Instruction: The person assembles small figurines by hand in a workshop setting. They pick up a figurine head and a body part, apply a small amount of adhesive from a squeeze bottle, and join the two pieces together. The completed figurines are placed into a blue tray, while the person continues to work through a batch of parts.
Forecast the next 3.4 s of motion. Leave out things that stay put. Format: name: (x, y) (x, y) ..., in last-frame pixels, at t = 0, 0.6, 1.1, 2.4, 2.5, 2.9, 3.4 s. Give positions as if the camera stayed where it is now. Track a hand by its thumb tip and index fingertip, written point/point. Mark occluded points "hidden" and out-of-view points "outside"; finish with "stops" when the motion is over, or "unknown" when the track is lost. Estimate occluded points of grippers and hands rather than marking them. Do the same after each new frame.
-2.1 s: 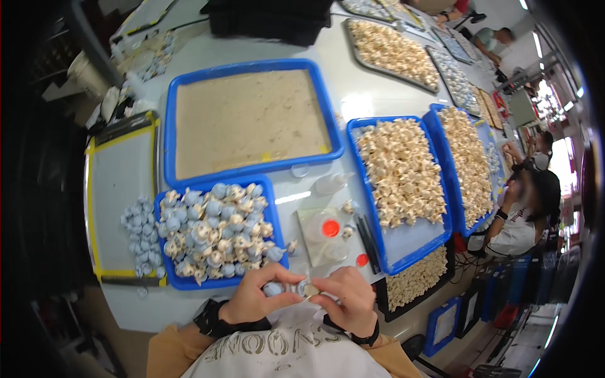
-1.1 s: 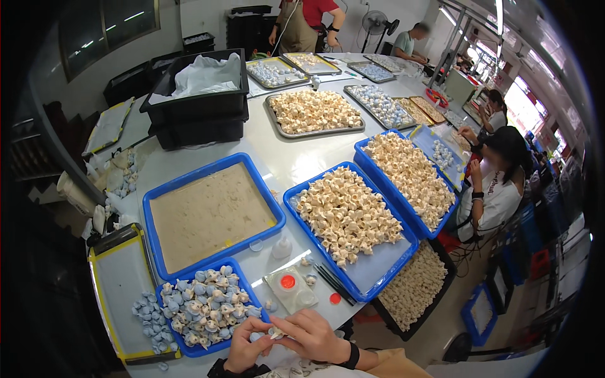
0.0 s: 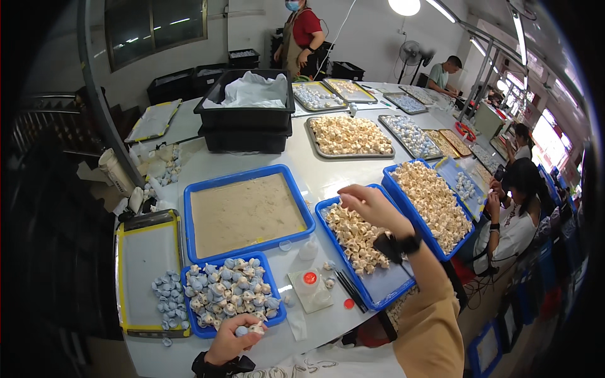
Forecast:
figurine head with blue hair: (257, 329) (215, 324) (220, 325) hidden hidden hidden hidden
handful of blue hair pieces: (241, 332) (211, 339) (208, 330) (216, 329) (234, 326) (272, 346) (265, 354)
cream figurine head: hidden hidden hidden hidden hidden (390, 267) (357, 319)
left hand: (258, 333)/(261, 328) (211, 324)/(217, 315) (220, 329)/(224, 315) (216, 322)/(227, 312) (236, 319)/(246, 313) (277, 324)/(285, 344) (281, 344)/(295, 351)
right hand: (339, 206)/(337, 200) (296, 189)/(301, 190) (301, 184)/(304, 183) (396, 277)/(401, 257) (386, 280)/(392, 262) (385, 271)/(390, 263) (351, 320)/(353, 306)

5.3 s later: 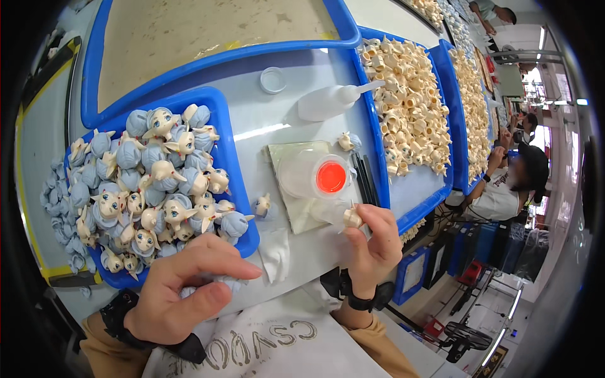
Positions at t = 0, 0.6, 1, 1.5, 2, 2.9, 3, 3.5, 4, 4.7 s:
handful of blue hair pieces: (216, 285) (204, 289) (201, 296) (217, 294) (205, 312) (104, 314) (90, 311) hidden (270, 300) (251, 300)
cream figurine head: (353, 218) (346, 216) (343, 216) (349, 217) (304, 324) (317, 325) (317, 322) hidden hidden hidden
single blue hair piece: hidden (244, 291) (248, 296) (262, 297) (267, 310) (311, 332) (312, 330) hidden hidden hidden
left hand: (226, 292)/(246, 272) (237, 304)/(256, 276) (246, 312)/(257, 282) (248, 312)/(263, 280) (260, 331)/(254, 301) (277, 344)/(293, 333) (277, 347)/(297, 332) unknown
right hand: (341, 228)/(361, 209) (344, 227)/(355, 204) (344, 226)/(352, 203) (338, 227)/(358, 212) (284, 347)/(313, 312) (297, 328)/(298, 302) (300, 325)/(305, 296) (227, 279)/(203, 235) (415, 198)/(425, 176) (401, 186)/(415, 172)

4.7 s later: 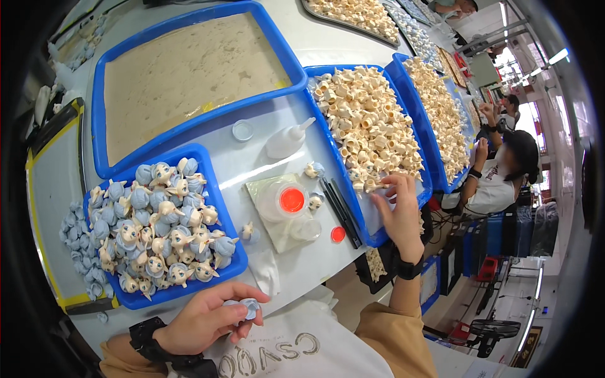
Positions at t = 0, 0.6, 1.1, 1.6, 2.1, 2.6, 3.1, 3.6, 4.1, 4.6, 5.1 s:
handful of blue hair pieces: (246, 309) (233, 304) (232, 301) (221, 291) (220, 290) (224, 296) (220, 293) (218, 295) (222, 297) stops
small bunch of cream figurine heads: hidden hidden hidden hidden (401, 172) (424, 163) (389, 99) hidden hidden hidden hidden
left hand: (243, 308)/(262, 298) (226, 298)/(246, 291) (228, 289)/(248, 286) (215, 278)/(238, 278) (214, 276)/(235, 275) (217, 281)/(237, 281) (214, 280)/(235, 280) (211, 281)/(233, 283) (215, 281)/(237, 284) stops
right hand: (377, 199)/(387, 184) (393, 234)/(405, 216) (390, 193)/(404, 174) (385, 199)/(411, 157) (392, 183)/(404, 156) (415, 165)/(417, 155) (392, 92)/(388, 94) (391, 194)/(412, 166) (372, 209)/(396, 174) (372, 212)/(380, 178) (372, 207)/(378, 180)

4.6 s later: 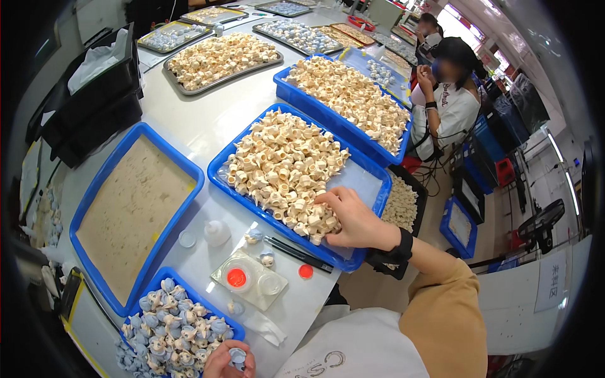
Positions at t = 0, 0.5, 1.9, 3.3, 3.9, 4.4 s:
right hand: (331, 233)/(319, 202) (330, 227)/(319, 204) (358, 213)/(345, 178) (322, 236)/(293, 223) (315, 231)/(292, 219) (315, 228)/(292, 218)

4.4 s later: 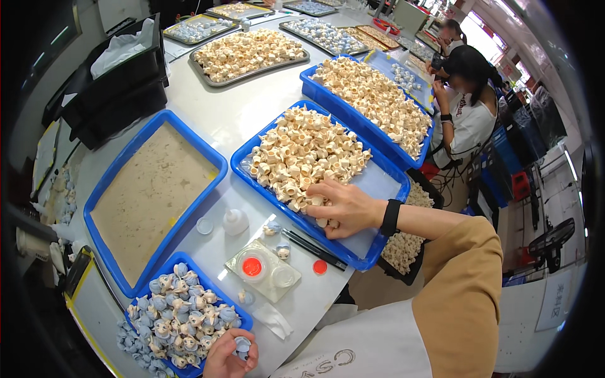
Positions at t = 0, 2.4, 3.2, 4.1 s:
handful of cream figurine heads: (324, 215) (323, 218) (334, 215) (268, 149)
right hand: (331, 225)/(310, 213) (330, 232)/(320, 218) (341, 234)/(328, 222) (272, 151)/(265, 142)

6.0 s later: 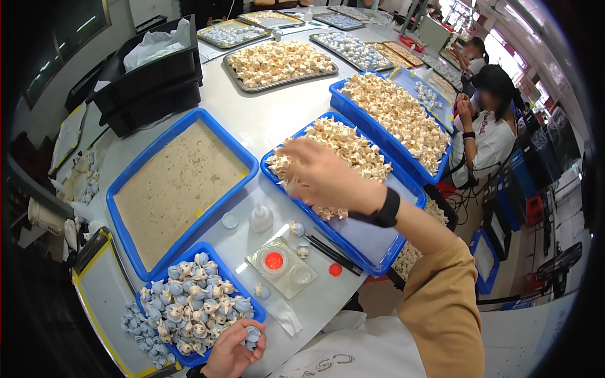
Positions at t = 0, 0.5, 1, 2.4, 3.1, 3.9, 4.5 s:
cream figurine head: hidden hidden (383, 170) (392, 168) (285, 132) stops
right hand: (295, 192)/(293, 180) (394, 186)/(387, 159) (376, 196)/(382, 161) (385, 175)/(386, 168) (349, 154)/(349, 130) (387, 161)/(386, 156) (331, 110)/(333, 114)

